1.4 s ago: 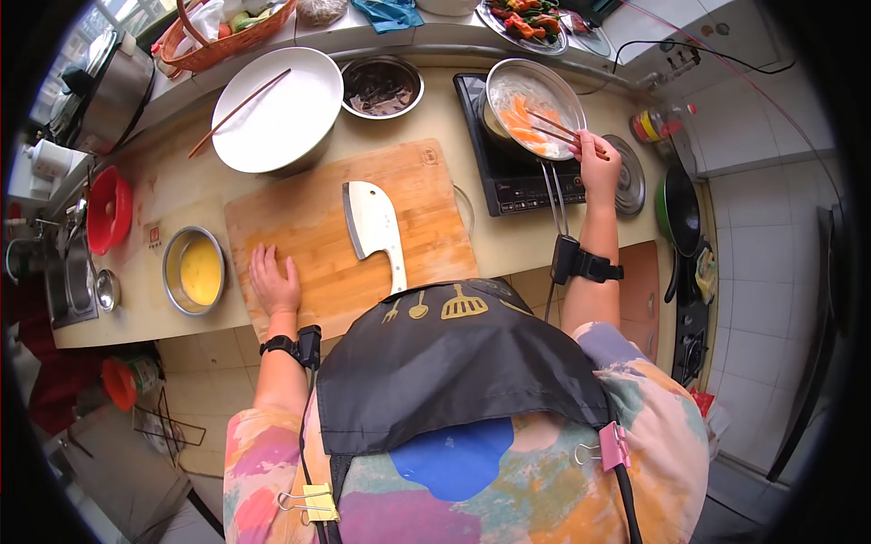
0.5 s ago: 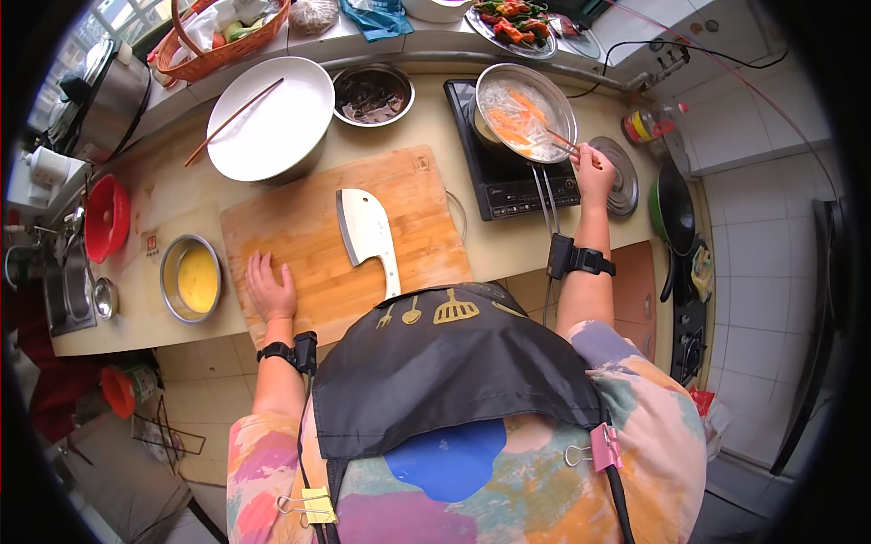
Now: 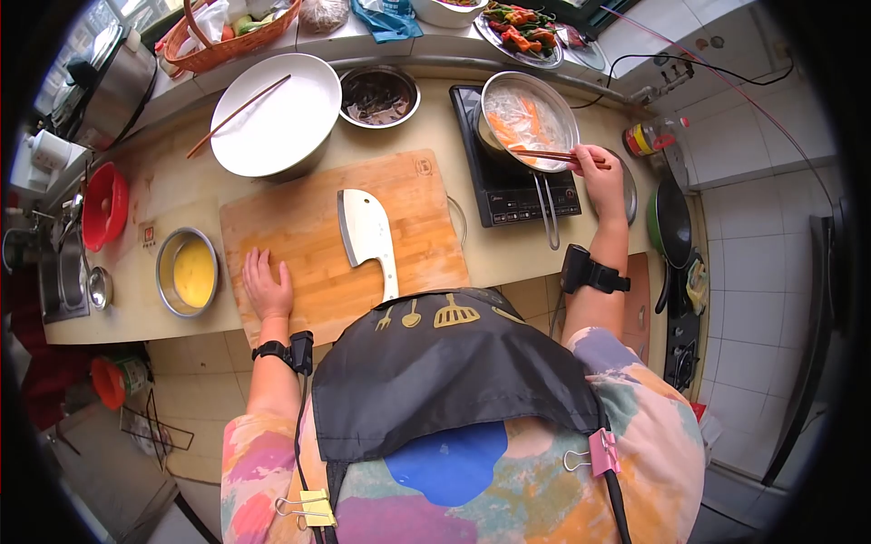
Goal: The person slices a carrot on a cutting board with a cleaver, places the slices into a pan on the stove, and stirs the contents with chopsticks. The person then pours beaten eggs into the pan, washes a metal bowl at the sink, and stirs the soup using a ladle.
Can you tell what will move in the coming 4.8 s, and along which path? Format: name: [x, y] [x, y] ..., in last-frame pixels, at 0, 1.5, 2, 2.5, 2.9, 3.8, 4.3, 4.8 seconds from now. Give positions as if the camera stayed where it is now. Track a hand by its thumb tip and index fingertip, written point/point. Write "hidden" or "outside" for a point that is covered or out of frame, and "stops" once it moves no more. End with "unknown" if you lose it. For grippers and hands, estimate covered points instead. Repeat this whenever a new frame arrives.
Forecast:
pair of brown wooden chopsticks: [555, 156] [575, 160] [577, 161] [554, 144] [537, 116] [505, 204] [414, 244] [414, 244]
right hand: [579, 145]/[572, 150] [594, 141]/[589, 150] [590, 147]/[587, 156] [566, 138]/[563, 145] [551, 110]/[547, 114] [500, 230]/[502, 223] [327, 312]/[320, 283] [204, 376]/[215, 360]

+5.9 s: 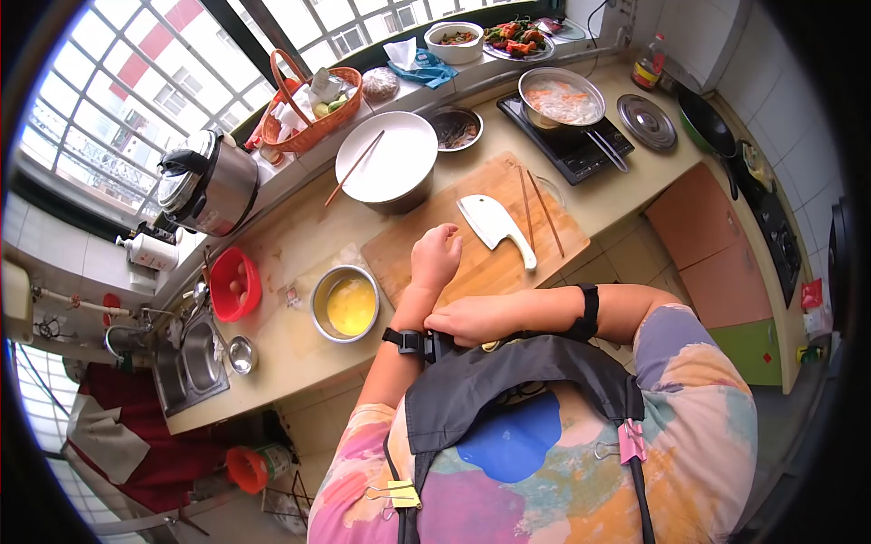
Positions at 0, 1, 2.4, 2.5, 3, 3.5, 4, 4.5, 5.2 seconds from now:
left hand: [458, 239]/[452, 230] [429, 278]/[423, 266] [450, 192]/[442, 189] [450, 192]/[444, 189] [433, 187]/[427, 185] [427, 189]/[424, 187] [424, 188]/[421, 188] [423, 191]/[418, 191] [418, 178]/[416, 180]
right hand: [456, 337]/[440, 332] [598, 214]/[594, 208] [462, 258]/[454, 251] [461, 261]/[452, 253] [457, 257]/[453, 249] [456, 257]/[441, 246] [462, 258]/[448, 252] [472, 280]/[446, 258] [473, 285]/[442, 260]

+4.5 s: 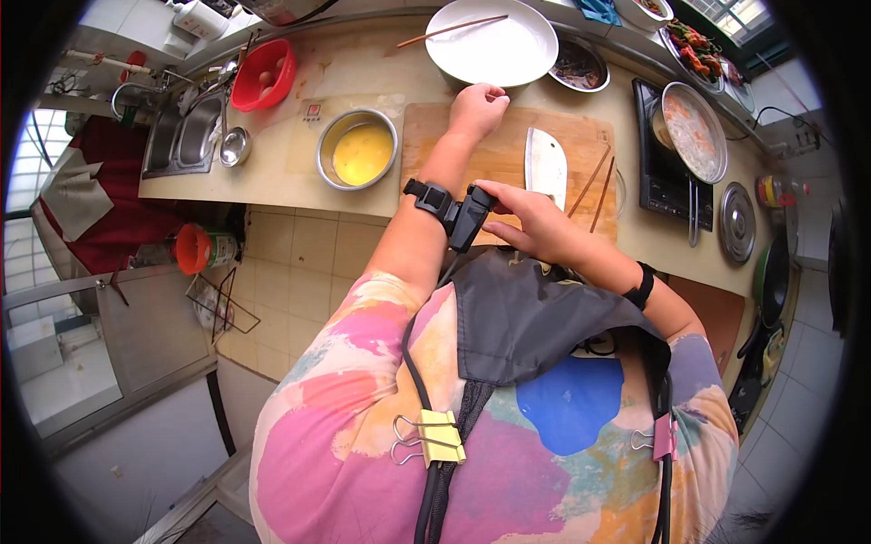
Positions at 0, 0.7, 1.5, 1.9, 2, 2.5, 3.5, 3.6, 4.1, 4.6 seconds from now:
left hand: [506, 98]/[501, 95] [511, 84]/[507, 84] [498, 86]/[498, 86] [490, 84]/[489, 85] [487, 81]/[486, 82] [463, 137]/[463, 134] [421, 123]/[419, 120] [415, 120]/[414, 118] outside outside
right hand: [488, 227]/[479, 186] [485, 234]/[473, 187] [467, 219]/[464, 181] [462, 225]/[454, 192] [464, 216]/[454, 176] [603, 223]/[596, 210] [600, 213]/[599, 211] [603, 211]/[602, 209] [596, 212]/[592, 205] [618, 266]/[625, 251]

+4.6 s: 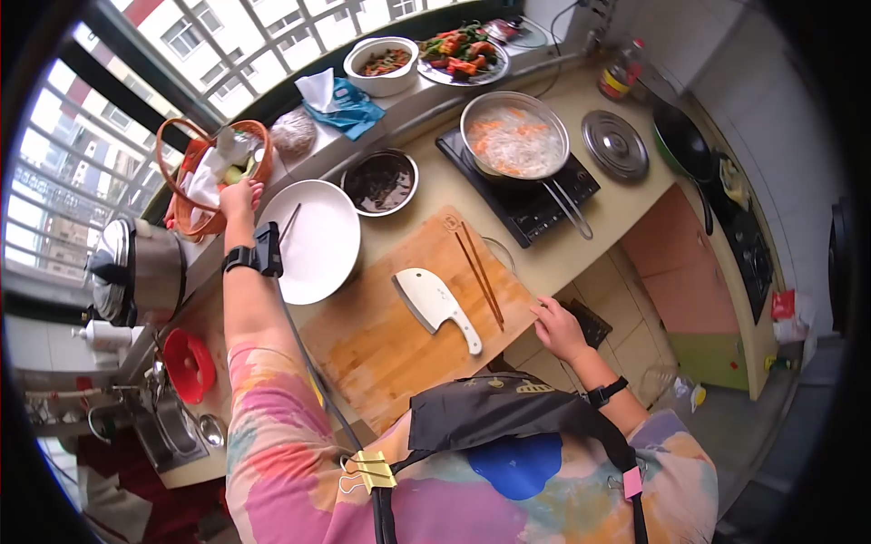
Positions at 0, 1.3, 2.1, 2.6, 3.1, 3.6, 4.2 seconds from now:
metal soup spoon: [250, 169] [521, 167] [517, 157] [505, 166] [497, 159] [497, 158] [473, 165]
left hand: [246, 176]/[256, 181] [512, 165]/[504, 167] [491, 161]/[492, 167] [487, 169]/[486, 174] [474, 165]/[472, 170] [469, 165]/[469, 172] [422, 158]/[422, 175]
right hand: [540, 323]/[535, 309] [588, 325]/[586, 316] [596, 313]/[593, 304] [589, 317]/[587, 308] [589, 315]/[587, 306] [583, 311]/[581, 302] [574, 306]/[570, 297]

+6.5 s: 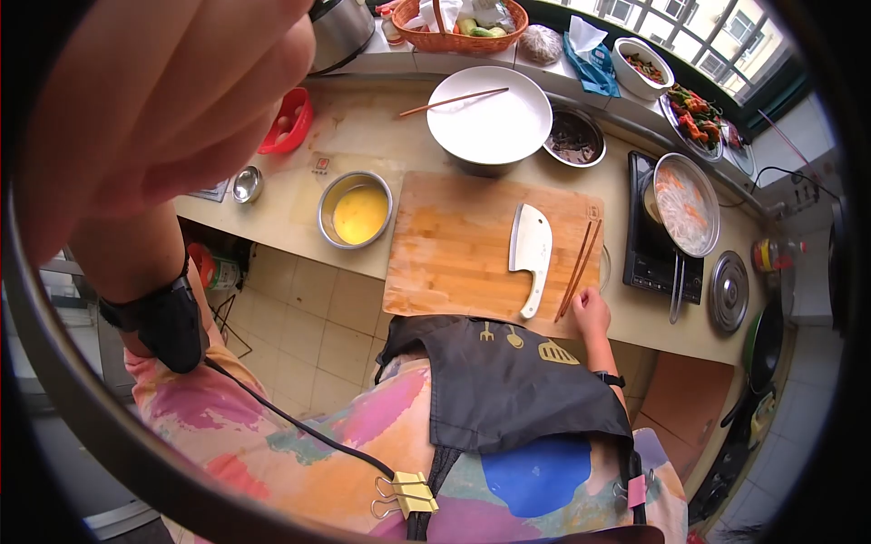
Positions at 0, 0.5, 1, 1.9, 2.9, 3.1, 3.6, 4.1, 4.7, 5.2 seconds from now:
metal soup spoon: hidden hidden [483, 329] [444, 112] [652, 473] [712, 296] [667, 204] [668, 206] [665, 199] [665, 198]

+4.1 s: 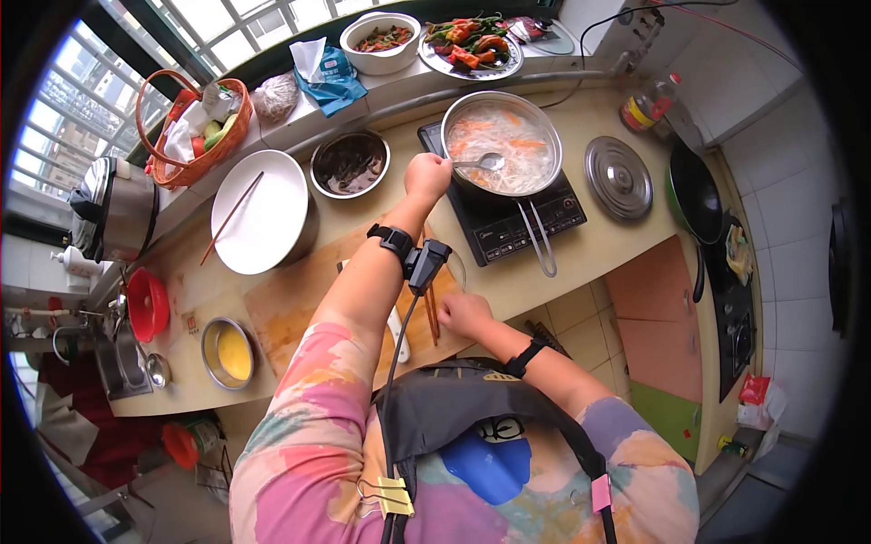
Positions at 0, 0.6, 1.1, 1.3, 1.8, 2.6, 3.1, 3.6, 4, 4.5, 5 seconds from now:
metal soup spoon: [475, 163] [463, 162] [458, 164] [457, 166] [445, 173] [357, 202] [166, 371] [141, 515] [141, 540] [139, 536] outside
left hand: [448, 162]/[444, 172] [432, 160]/[431, 170] [429, 161]/[425, 172] [427, 164]/[425, 175] [412, 175]/[413, 187] [281, 196]/[282, 215] [83, 358]/[94, 371] unknown

